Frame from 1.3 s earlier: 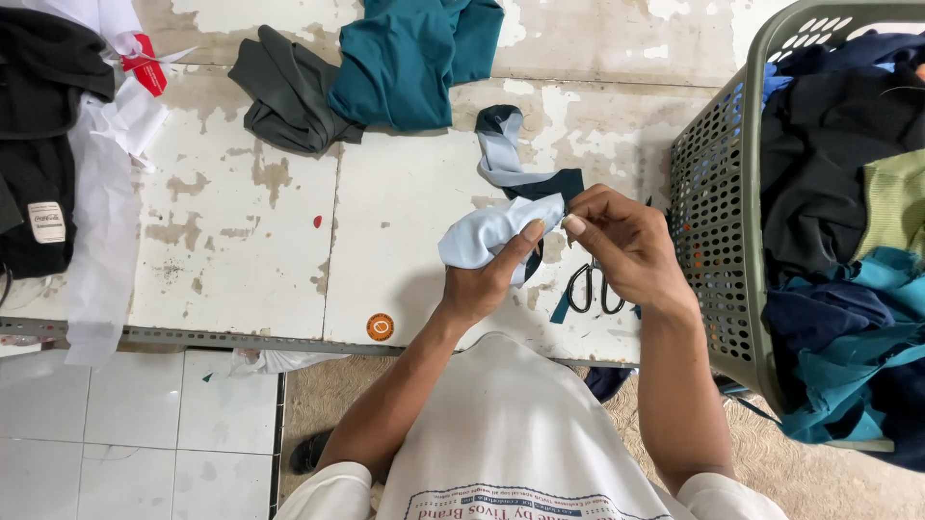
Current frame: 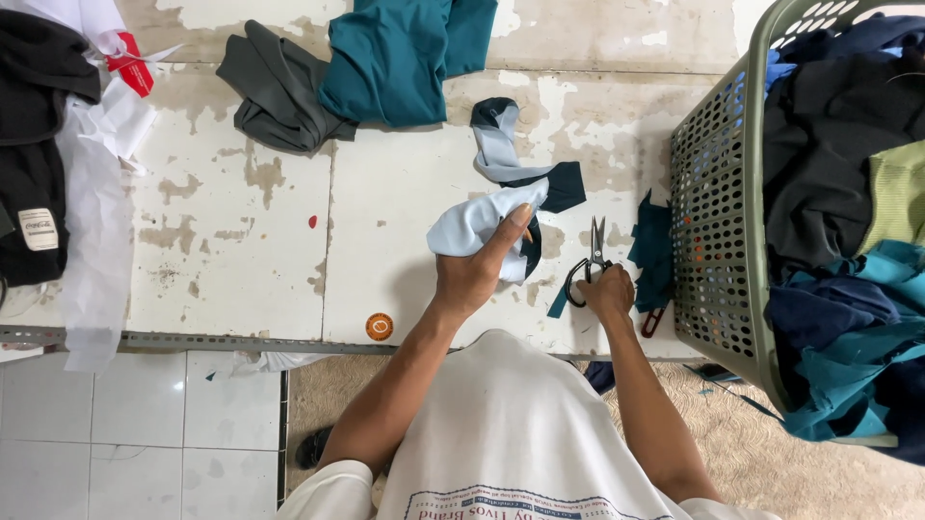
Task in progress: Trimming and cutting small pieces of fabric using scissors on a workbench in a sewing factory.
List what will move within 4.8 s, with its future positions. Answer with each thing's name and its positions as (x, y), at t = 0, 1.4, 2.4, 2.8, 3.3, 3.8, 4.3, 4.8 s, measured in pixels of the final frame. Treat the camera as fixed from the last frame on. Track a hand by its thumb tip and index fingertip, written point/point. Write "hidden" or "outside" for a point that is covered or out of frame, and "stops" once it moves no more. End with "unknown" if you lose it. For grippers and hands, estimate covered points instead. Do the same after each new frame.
black-handled scissors: (597, 263) (550, 298) (563, 286) (608, 258) (564, 281) stops
light blue and dark teal fabric strip: (499, 217) (504, 217) (504, 213) (495, 214) (508, 218) (511, 218) (517, 220) (521, 222)
left hand: (522, 223)/(530, 235) (538, 217)/(537, 244) (537, 221)/(539, 231) (523, 207)/(525, 216) (538, 223)/(546, 223) (550, 229)/(547, 215) (564, 221)/(560, 205) (564, 231)/(564, 216)
right hand: (580, 285)/(603, 281) (566, 295)/(529, 324) (581, 287)/(534, 329) (584, 251)/(595, 262) (541, 288)/(566, 272) (551, 293)/(559, 282) (544, 287)/(557, 279) (549, 283)/(559, 282)

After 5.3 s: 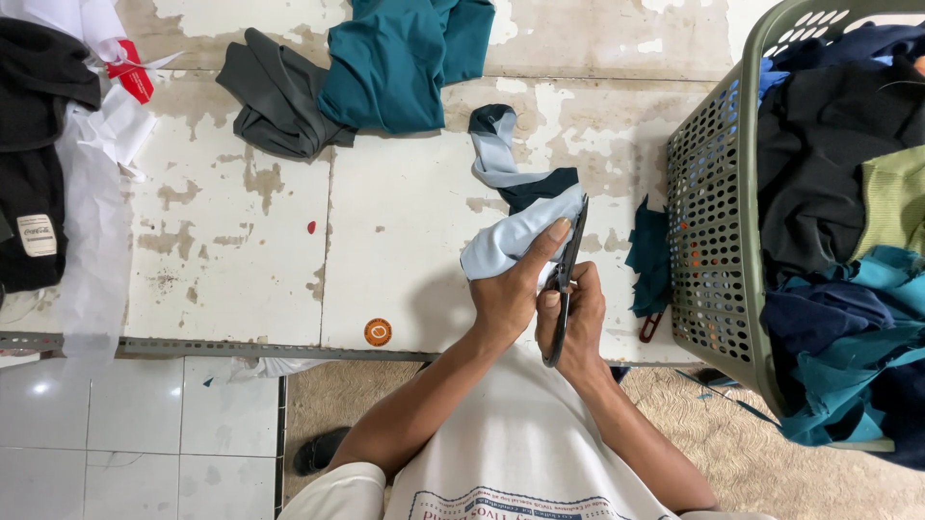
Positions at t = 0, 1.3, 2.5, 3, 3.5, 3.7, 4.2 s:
black-handled scissors: (564, 279) (598, 270) stops
light blue and dark teal fabric strip: (523, 225) (489, 197) (520, 247) (505, 229) (499, 225) stops
left hand: (565, 238)/(563, 222) (505, 182)/(503, 165) (520, 239)/(527, 237) (514, 227)/(515, 237) (506, 215)/(510, 231) (508, 226)/(507, 237) (504, 220)/(499, 249)
right hand: (556, 289)/(558, 283) (560, 232)/(558, 219) (535, 239)/(538, 232) (540, 257)/(542, 243) (544, 260)/(544, 248) (546, 260)/(547, 249) (565, 244)/(566, 237)

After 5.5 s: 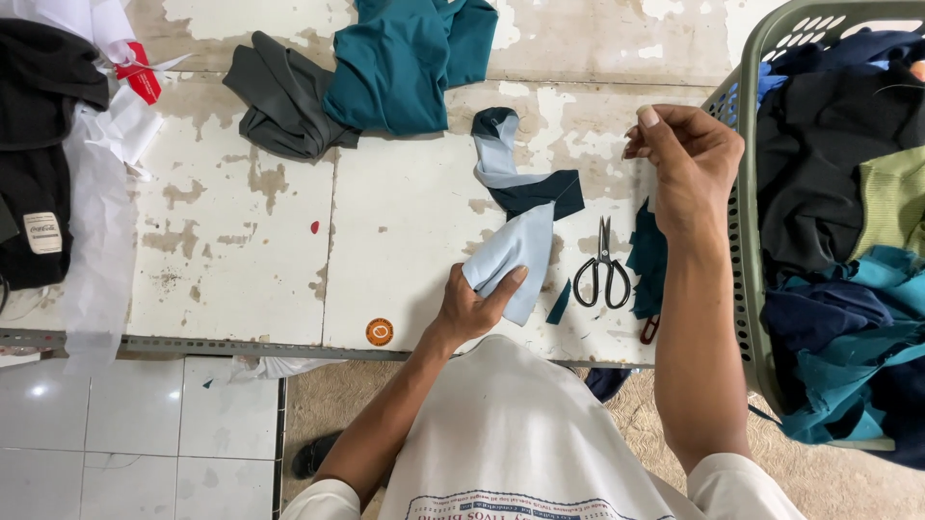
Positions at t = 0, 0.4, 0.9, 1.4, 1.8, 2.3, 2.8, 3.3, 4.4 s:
light blue and dark teal fabric strip: (520, 235) (526, 237) (524, 245) (541, 232) (539, 227) (519, 234) (515, 234) (495, 241) (515, 217)
left hand: (519, 280)/(512, 284) (520, 290)/(499, 304) (495, 280)/(503, 281) (511, 225)/(524, 193) (561, 226)/(566, 221) (532, 234)/(539, 240) (524, 239)/(530, 251) (464, 220)/(471, 220) (522, 211)/(526, 174)
right hand: (643, 109)/(640, 113) (655, 67)/(651, 73) (610, 109)/(607, 116) (615, 169)/(617, 179) (643, 141)/(635, 155) (558, 250)/(556, 236) (577, 235)/(572, 235) (643, 191)/(648, 203) (518, 231)/(525, 225)

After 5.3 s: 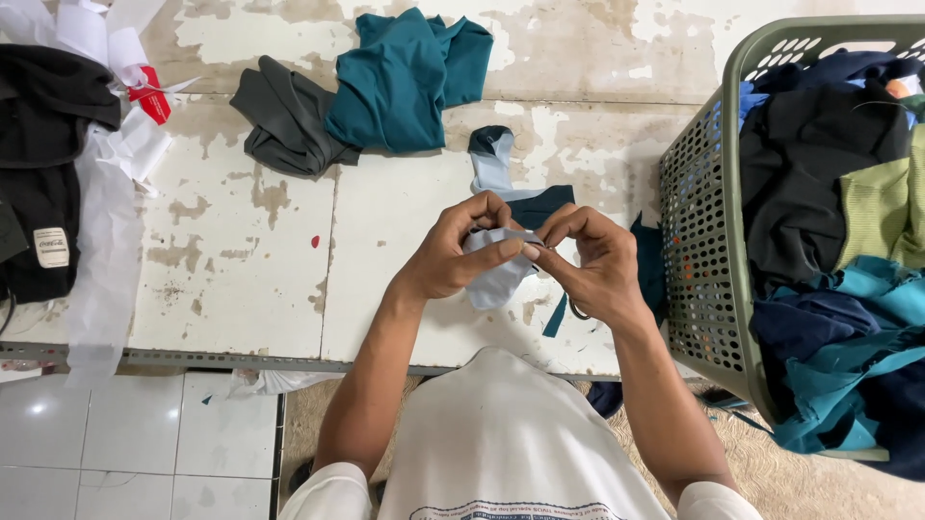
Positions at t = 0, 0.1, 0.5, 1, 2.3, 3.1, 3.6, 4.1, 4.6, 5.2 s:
light blue and dark teal fabric strip: (500, 246) (506, 246) (518, 235) (540, 241) (548, 264) (505, 233) (449, 170) (424, 175) (446, 196) (500, 272)
left hand: (520, 250)/(510, 233) (529, 239)/(525, 233) (538, 205)/(529, 221) (558, 204)/(555, 223) (555, 230)/(554, 239) (502, 169)/(497, 187) outside/(311, 49) outside/(252, 5) (372, 48)/(374, 48) (522, 263)/(526, 263)
right hand: (528, 249)/(548, 245) (531, 246)/(552, 240) (533, 261)/(554, 213) (565, 242)/(565, 235) (592, 255)/(583, 266) (539, 285)/(539, 270) (518, 290)/(527, 293) (529, 294)/(538, 302) (534, 260)/(534, 269) (540, 272)/(531, 266)

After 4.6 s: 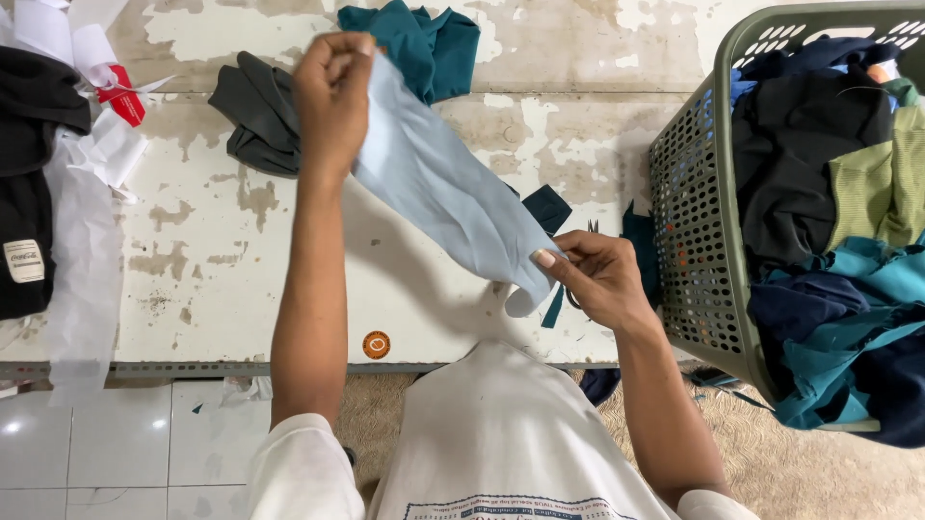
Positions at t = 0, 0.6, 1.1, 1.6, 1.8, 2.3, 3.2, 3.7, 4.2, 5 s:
light blue and dark teal fabric strip: (451, 195) (508, 269) (519, 258) (519, 255) (517, 248) (511, 247) (505, 249) (491, 227) (496, 233) (494, 244)
left hand: (370, 45)/(372, 45) (531, 260)/(533, 260) (536, 262)/(537, 254) (539, 263)/(545, 252) (538, 264)/(544, 253) (544, 264)/(549, 258) (480, 271)/(489, 252) (452, 217)/(466, 215) (514, 238)/(477, 223) (512, 261)/(497, 233)
right hand: (542, 256)/(541, 265) (547, 267)/(537, 262) (559, 261)/(544, 258) (554, 270)/(552, 237) (545, 260)/(545, 234) (554, 248)/(549, 247) (621, 206)/(616, 210) (632, 193)/(628, 200) (592, 191)/(603, 175) (535, 246)/(534, 255)

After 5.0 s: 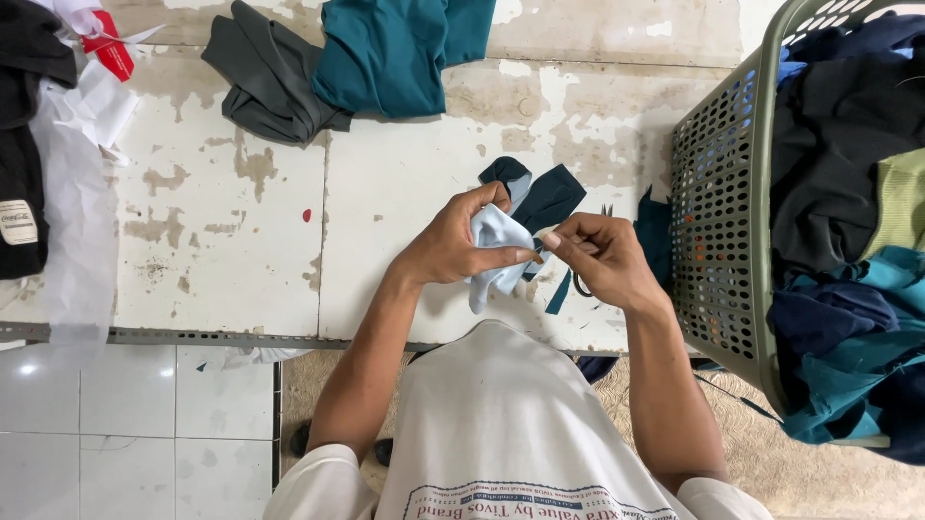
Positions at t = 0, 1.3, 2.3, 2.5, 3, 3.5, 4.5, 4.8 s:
black-handled scissors: (597, 256) (603, 252) (568, 308) (563, 307) (561, 303) (571, 302) (559, 299) (561, 298)
left hand: (523, 260)/(508, 227) (522, 239)/(536, 207) (523, 224)/(542, 182) (524, 225)/(542, 180) (536, 226)/(557, 179) (533, 218)/(553, 168) (534, 211)/(551, 160) (539, 219)/(557, 167)
right hand: (548, 243)/(546, 252) (584, 279)/(617, 267) (559, 337)/(553, 322) (554, 330)/(544, 322) (549, 319)/(548, 317) (566, 340)/(555, 313) (552, 327)/(550, 309) (552, 323)/(550, 310)

